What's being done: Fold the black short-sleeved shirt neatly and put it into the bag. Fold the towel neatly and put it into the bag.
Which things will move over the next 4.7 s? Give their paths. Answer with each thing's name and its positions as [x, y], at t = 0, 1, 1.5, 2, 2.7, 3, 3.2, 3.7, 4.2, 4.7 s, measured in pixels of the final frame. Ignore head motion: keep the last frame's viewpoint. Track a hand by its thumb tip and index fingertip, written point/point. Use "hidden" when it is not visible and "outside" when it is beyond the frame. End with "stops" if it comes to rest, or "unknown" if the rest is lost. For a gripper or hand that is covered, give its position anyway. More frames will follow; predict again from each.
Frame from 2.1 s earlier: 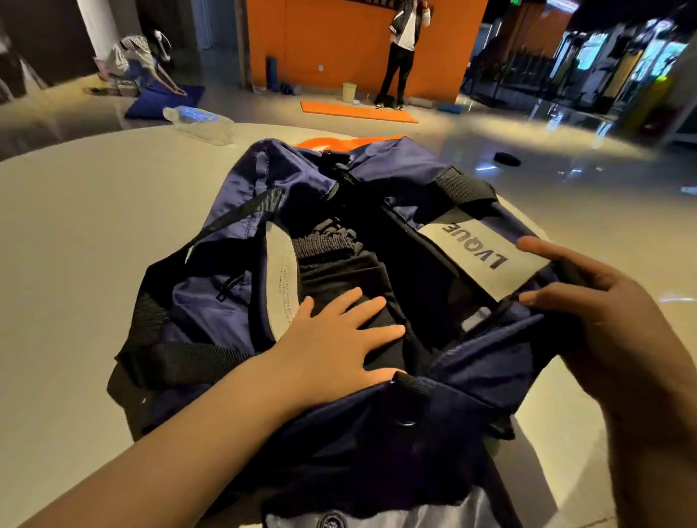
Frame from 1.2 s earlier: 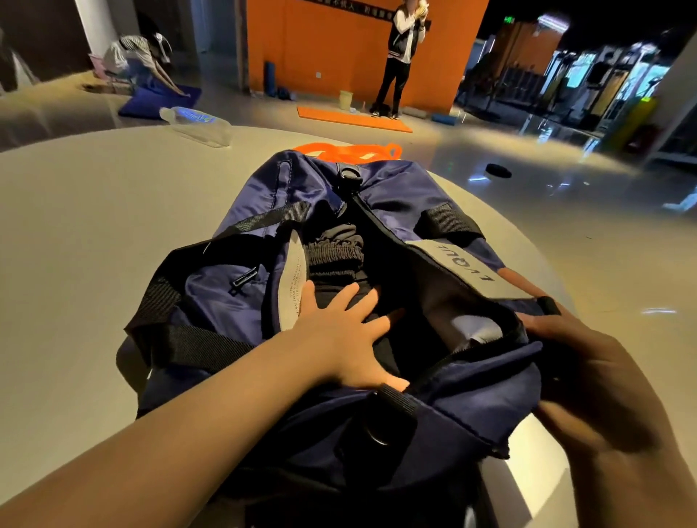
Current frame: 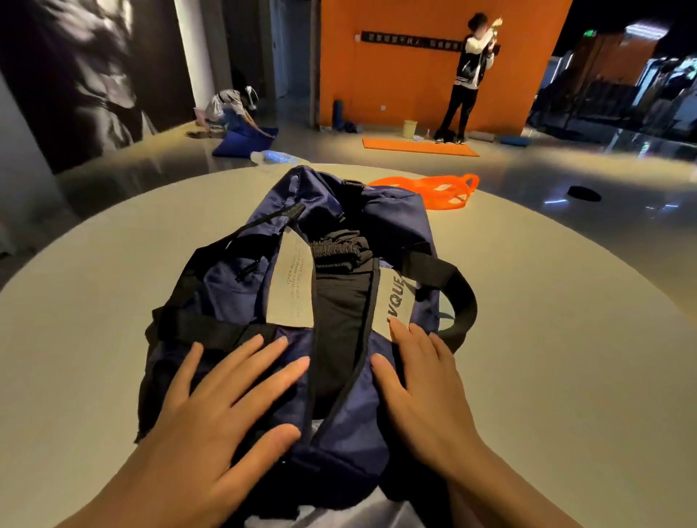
navy duffel bag: [305, 337] [194, 232] [251, 265] stops
left hand: [297, 410]/[314, 351] [217, 292]/[233, 259] [278, 369]/[291, 337] outside outside outside outside outside outside outside
right hand: [374, 347]/[384, 311] [289, 320]/[290, 294] [339, 397]/[331, 377] outside outside outside outside outside outside outside

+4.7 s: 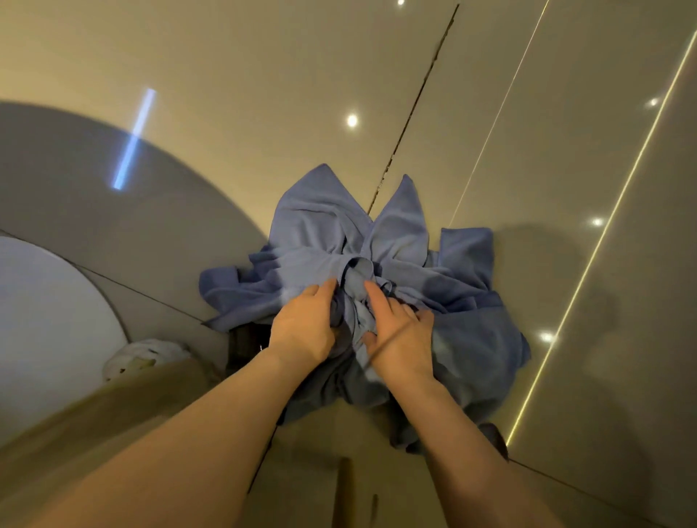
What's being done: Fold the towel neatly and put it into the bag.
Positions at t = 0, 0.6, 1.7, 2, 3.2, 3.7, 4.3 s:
grey-blue towel: [354, 316] [368, 332] hidden hidden hidden hidden hidden
left hand: [335, 322]/[334, 274] [318, 381]/[334, 348] unknown
right hand: [367, 331]/[367, 278] [387, 411]/[387, 352] unknown

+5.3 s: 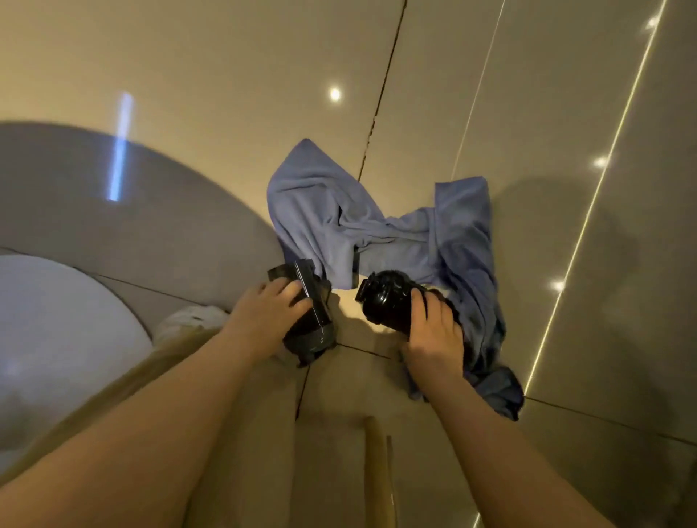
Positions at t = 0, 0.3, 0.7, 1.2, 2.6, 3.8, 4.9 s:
shaker bottle with grey lid: [305, 310] [312, 311] [308, 320] [375, 397] hidden hidden hidden
shaker bottle with black lid: [405, 305] [393, 316] [405, 321] [530, 429] hidden hidden hidden
left hand: [287, 330]/[312, 290] [295, 294]/[309, 296] [298, 321]/[320, 280] [382, 450]/[338, 322] unknown
right hand: [412, 327]/[416, 300] [401, 348]/[406, 307] [394, 346]/[427, 298] [488, 471]/[555, 396] unknown

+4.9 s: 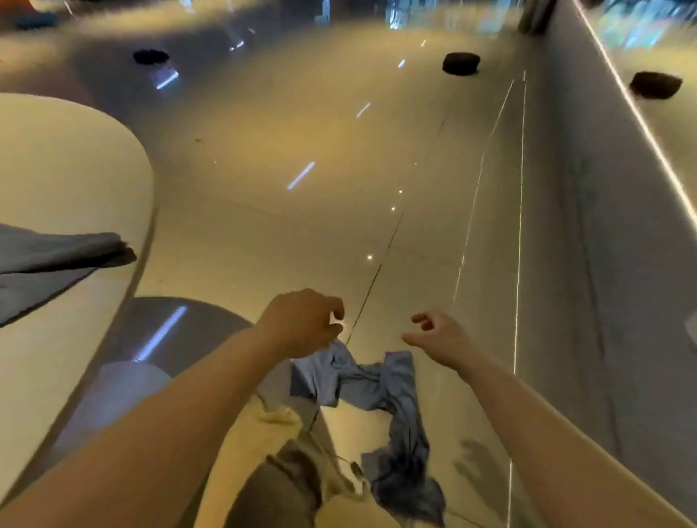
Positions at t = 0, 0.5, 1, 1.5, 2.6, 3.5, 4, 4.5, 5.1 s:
grey-blue towel: [49, 265] [49, 265] [49, 265] [49, 265] [49, 265] [49, 265] [49, 265] outside outside
grey-blue towel: [392, 392] [392, 392] [368, 380] [365, 387] [382, 337] outside outside outside outside
left hand: [343, 320]/[344, 310] [349, 359]/[347, 351] [348, 372]/[342, 358] [344, 394]/[342, 375] [369, 350]/[379, 346] outside outside outside outside
right hand: [400, 335]/[411, 322] [397, 439]/[421, 434] [384, 380]/[412, 405] [383, 395]/[417, 411] [391, 355]/[388, 341] outside outside outside outside

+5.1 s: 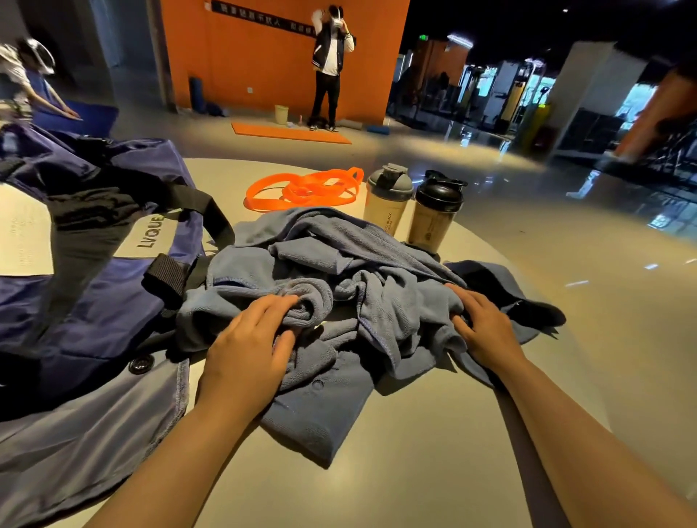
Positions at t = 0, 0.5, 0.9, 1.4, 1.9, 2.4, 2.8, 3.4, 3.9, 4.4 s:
grey-blue towel: [300, 337] [304, 336] [314, 334] [364, 448] [364, 403] [410, 419] [365, 412] [375, 411] outside [328, 462]
left hand: [288, 331]/[293, 299] [307, 341]/[300, 299] [298, 335]/[302, 304] [329, 446]/[342, 402] [311, 382]/[307, 367] [343, 444]/[337, 411] [284, 445]/[284, 401] [241, 458]/[258, 405] outside/[270, 521] [289, 443]/[283, 346]
right hand: [450, 311]/[448, 283] [451, 307]/[449, 279] [399, 333]/[400, 285] [406, 323]/[403, 299] [440, 473]/[429, 443] [568, 397]/[531, 370] [461, 437]/[434, 395] [529, 351]/[514, 362] [422, 468]/[384, 421] [400, 452]/[380, 363]

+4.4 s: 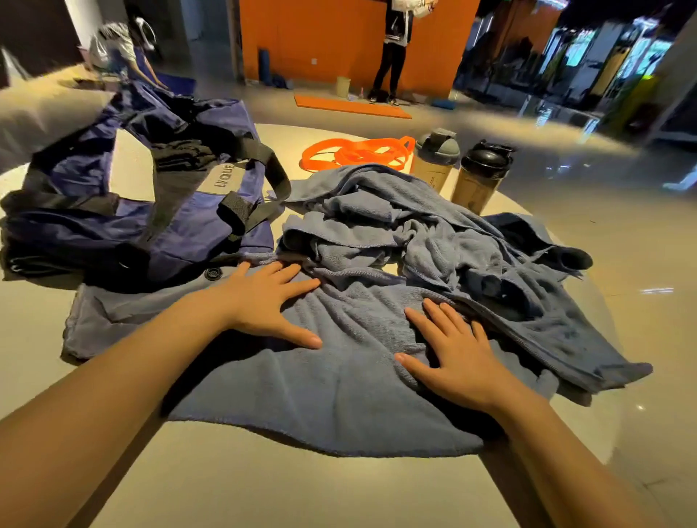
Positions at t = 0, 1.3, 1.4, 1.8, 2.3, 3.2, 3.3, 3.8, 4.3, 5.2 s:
grey-blue towel: [348, 370] [380, 333] [417, 334] [403, 362] [387, 364] [432, 362] [431, 361] [396, 364] [395, 341] [488, 52]
left hand: [319, 341]/[321, 277] [471, 379]/[464, 380] [409, 338]/[434, 317] [317, 315]/[344, 278] [470, 449]/[482, 435] [463, 277]/[499, 270] [443, 265]/[491, 256] [367, 292]/[379, 283] [335, 249]/[354, 236] outside
right hand: [405, 357]/[402, 300] [590, 378]/[585, 363] [637, 344]/[627, 323] [528, 312]/[535, 285] [568, 345]/[570, 342] [504, 342]/[525, 315] [499, 352]/[528, 316] [528, 409]/[531, 399] [561, 364]/[554, 363] outside

